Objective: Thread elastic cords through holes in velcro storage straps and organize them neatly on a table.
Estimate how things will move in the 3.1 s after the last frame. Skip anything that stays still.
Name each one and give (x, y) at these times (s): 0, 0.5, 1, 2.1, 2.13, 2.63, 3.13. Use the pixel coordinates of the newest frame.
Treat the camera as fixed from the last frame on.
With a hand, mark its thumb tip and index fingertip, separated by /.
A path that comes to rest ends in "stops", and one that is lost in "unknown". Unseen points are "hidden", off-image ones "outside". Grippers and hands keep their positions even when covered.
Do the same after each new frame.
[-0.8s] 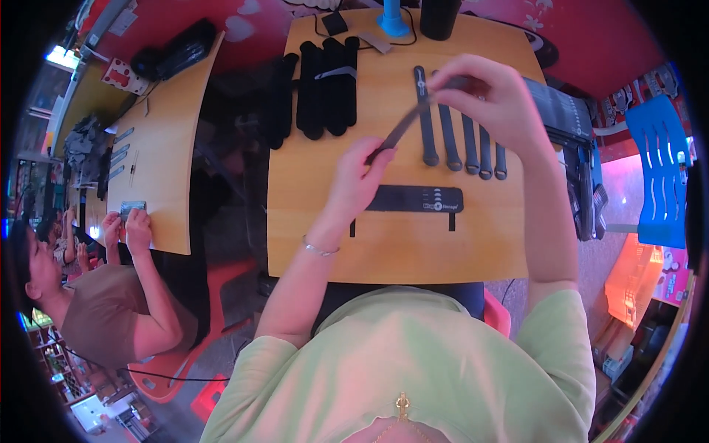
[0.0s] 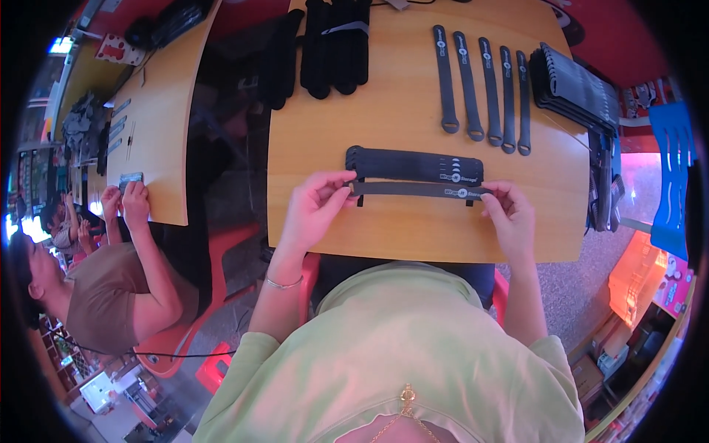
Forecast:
left hand: (351, 188)/(355, 174) (352, 175)/(349, 169) stops

